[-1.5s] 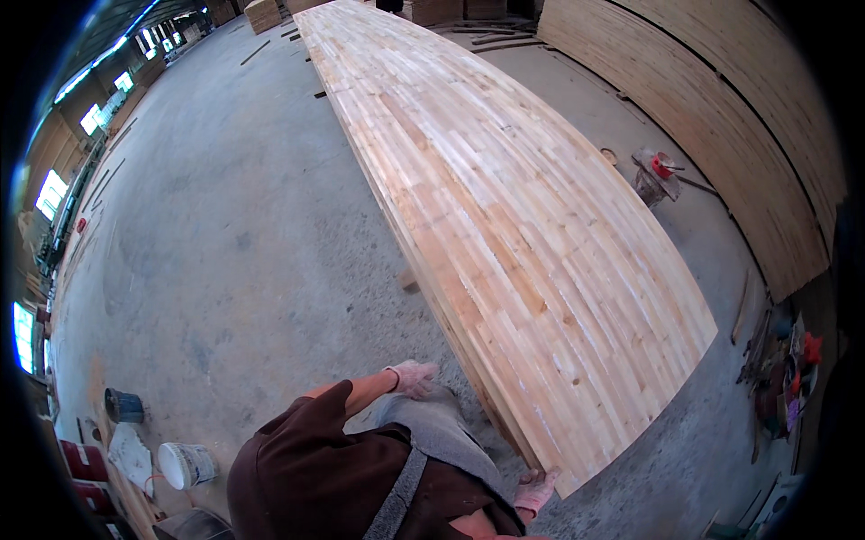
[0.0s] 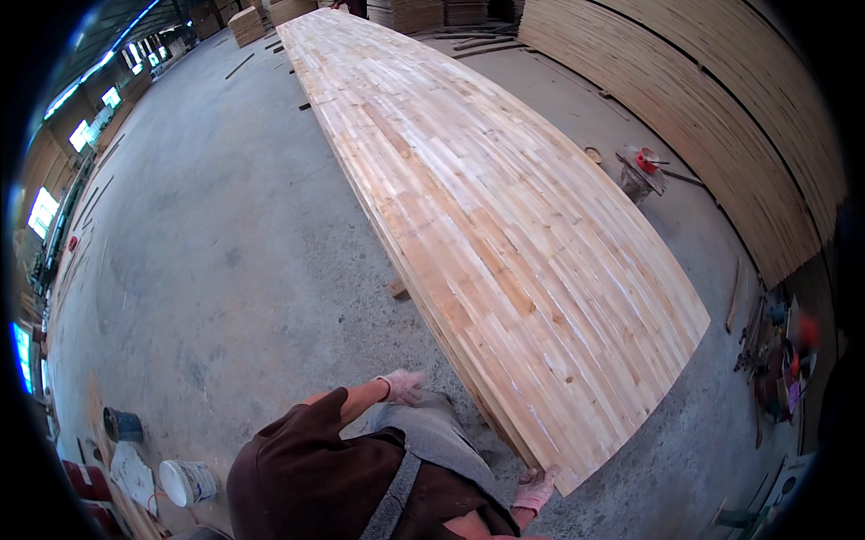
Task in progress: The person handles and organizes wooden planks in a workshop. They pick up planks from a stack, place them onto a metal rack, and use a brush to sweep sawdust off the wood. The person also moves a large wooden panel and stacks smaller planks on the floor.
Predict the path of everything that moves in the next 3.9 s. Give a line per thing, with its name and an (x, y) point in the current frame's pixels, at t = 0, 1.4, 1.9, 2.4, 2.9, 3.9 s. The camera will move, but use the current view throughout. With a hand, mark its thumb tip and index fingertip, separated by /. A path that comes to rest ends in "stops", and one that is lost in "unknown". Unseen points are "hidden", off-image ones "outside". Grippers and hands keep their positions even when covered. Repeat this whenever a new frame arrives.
large wooden panel: (473, 196) (575, 290) (571, 279) (563, 312) stops
left hand: (423, 378)/(421, 391) (481, 365)/(478, 387) (489, 370)/(484, 389) (433, 401)/(427, 412) (424, 440)/(419, 439) (482, 435)/(470, 439)
right hand: (560, 467)/(548, 462) (547, 451)/(537, 450) (548, 453)/(537, 455) (468, 531)/(458, 533) outside outside

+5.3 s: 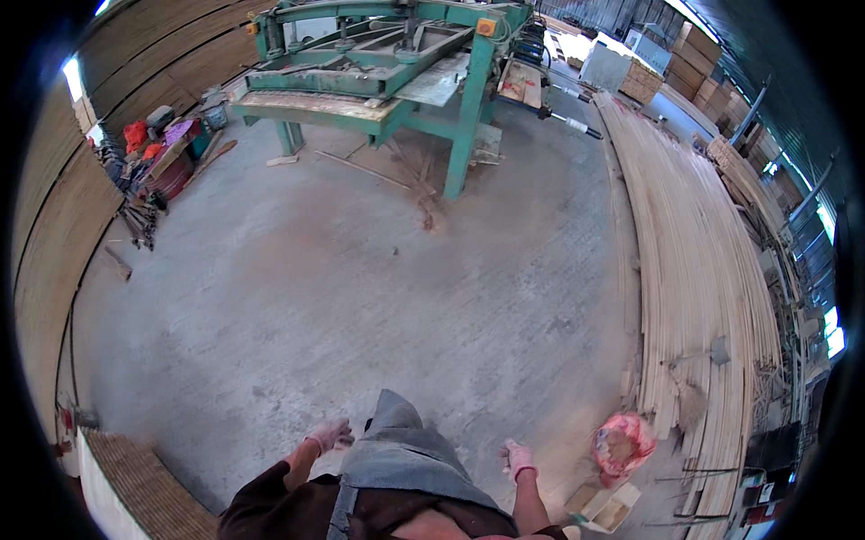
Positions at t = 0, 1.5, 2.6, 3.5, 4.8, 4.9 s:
left hand: (347, 423)/(350, 433) (565, 199)/(562, 204) (616, 239)/(617, 242) (607, 248)/(607, 253) (599, 156)/(597, 162) (596, 144)/(596, 151)
right hand: (504, 442)/(499, 446) (631, 231)/(629, 238) (597, 189)/(596, 194) (598, 188)/(601, 192) (652, 183)/(652, 187) (656, 191)/(657, 194)

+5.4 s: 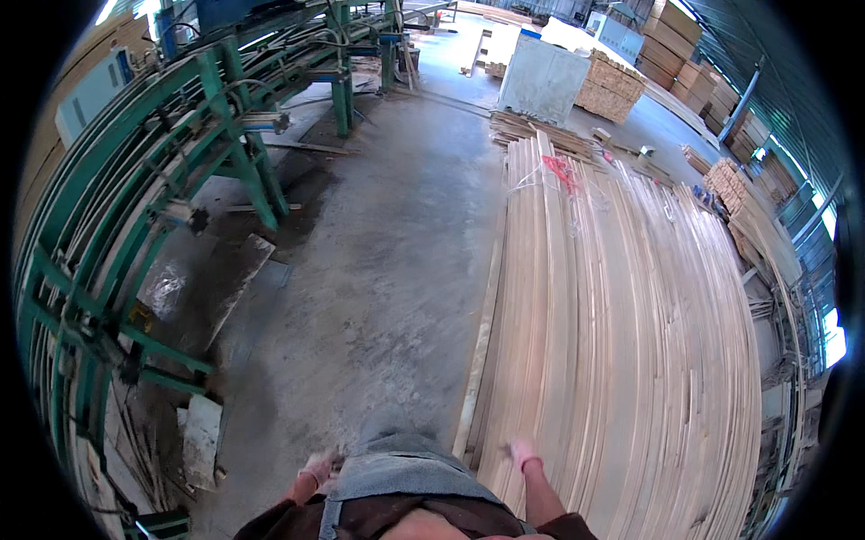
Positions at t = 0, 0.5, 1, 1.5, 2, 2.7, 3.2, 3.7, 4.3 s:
left hand: (336, 451)/(342, 457) (362, 260)/(365, 272) (405, 195)/(401, 205) (405, 94)/(407, 102) (431, 106)/(428, 110) (441, 66)/(440, 70) (441, 64)/(443, 70) (438, 75)/(442, 78) (451, 53)/(454, 56)
right hand: (502, 442)/(499, 446) (497, 355)/(498, 362) (501, 168)/(499, 176) (492, 180)/(495, 184) (496, 86)/(495, 90) (495, 85)/(493, 87) (501, 93)/(501, 96) (495, 70)/(497, 74) (490, 78)/(490, 78)

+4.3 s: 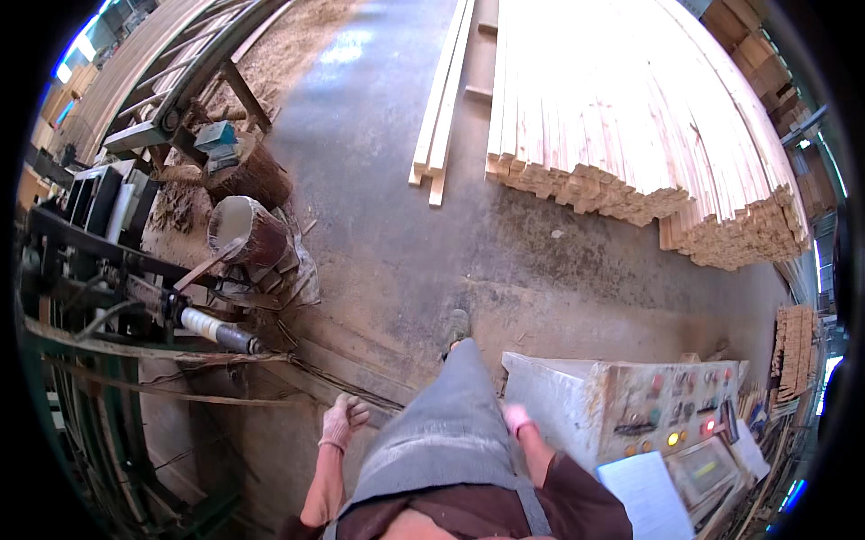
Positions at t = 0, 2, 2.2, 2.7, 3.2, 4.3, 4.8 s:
long wooden plank: (453, 74) (428, 73) (422, 53) outside outside outside outside
left hand: (347, 393)/(360, 401) (350, 107)/(348, 104) (352, 105)/(349, 105) (355, 33)/(356, 44) (273, 59)/(274, 69) (289, 28)/(288, 31) (286, 54)/(285, 59)
right hand: (502, 405)/(500, 410) (429, 161)/(425, 171) (425, 142)/(420, 148) (331, 63)/(330, 70) (342, 18)/(338, 26) outside outside/(352, 1)

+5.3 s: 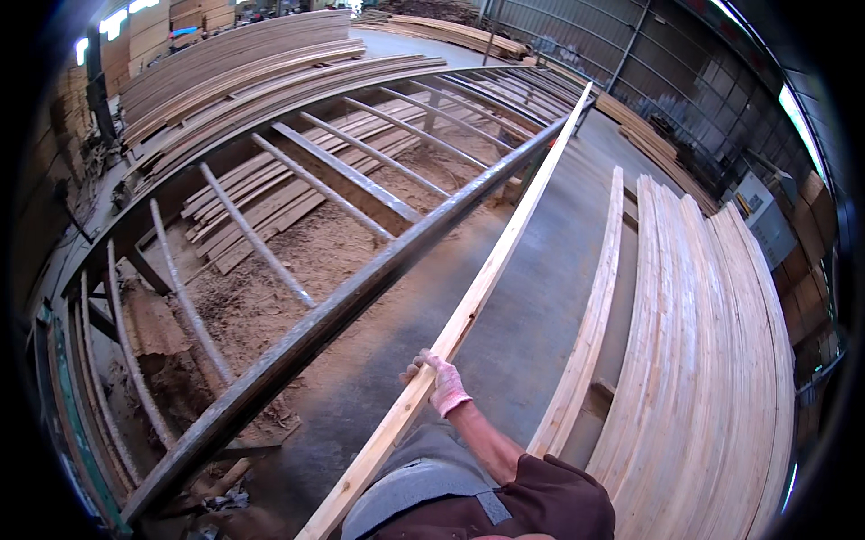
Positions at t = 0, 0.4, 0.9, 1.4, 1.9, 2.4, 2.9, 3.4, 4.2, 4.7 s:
long wooden plank: (484, 286) (414, 253) (389, 207) (302, 192) (370, 193) (369, 190) (306, 176) (207, 214) (207, 214) hidden
left hand: outside outside/(219, 532) (194, 442)/(161, 412) (166, 326)/(138, 284) (188, 362)/(182, 360) (178, 384)/(174, 381) (166, 296)/(154, 274) (232, 385)/(226, 382) outside (434, 539)/(426, 531)
right hand: (425, 354)/(424, 357) (363, 319)/(348, 318) (304, 275)/(298, 286) (264, 211)/(257, 223) (291, 250)/(280, 261) (298, 240)/(286, 255) (279, 182)/(277, 193) (283, 239)/(282, 245) outside outside

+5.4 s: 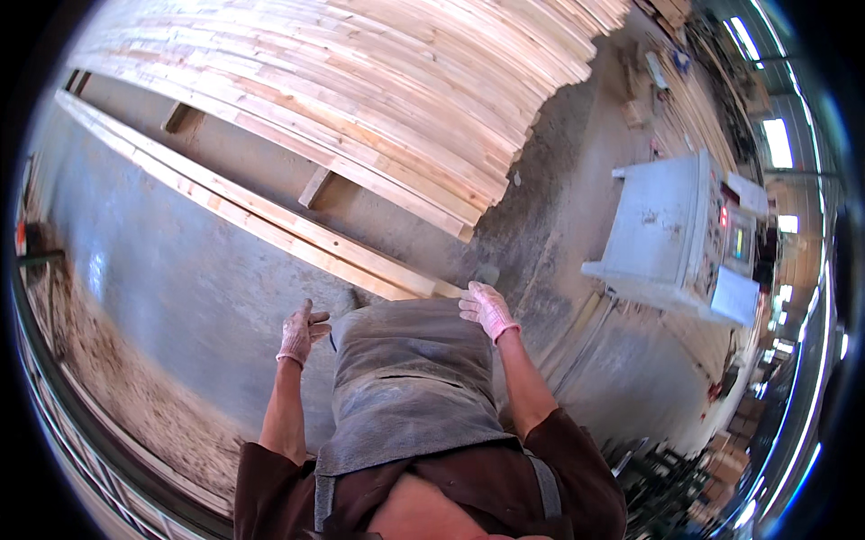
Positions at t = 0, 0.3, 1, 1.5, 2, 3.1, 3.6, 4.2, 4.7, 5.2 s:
long wooden plank: (257, 126) (257, 126) (383, 185) (385, 199) (397, 195) (330, 191) (239, 206) (139, 301) (95, 276) (49, 255)
left hand: (308, 301)/(320, 310) (362, 300)/(365, 307) (387, 308)/(375, 301) (394, 306)/(383, 299) (391, 305)/(380, 298) (390, 213)/(390, 221) (365, 286)/(371, 295) (384, 456)/(387, 447) (257, 473)/(260, 467) (100, 359)/(114, 355)
right hand: (475, 284)/(471, 284) (474, 239)/(470, 242) (463, 224)/(466, 230) (459, 232)/(460, 237) (472, 237)/(480, 244) (445, 240)/(450, 250) (455, 347)/(437, 315) (196, 329)/(215, 328) (146, 350)/(159, 347) (86, 288)/(103, 294)

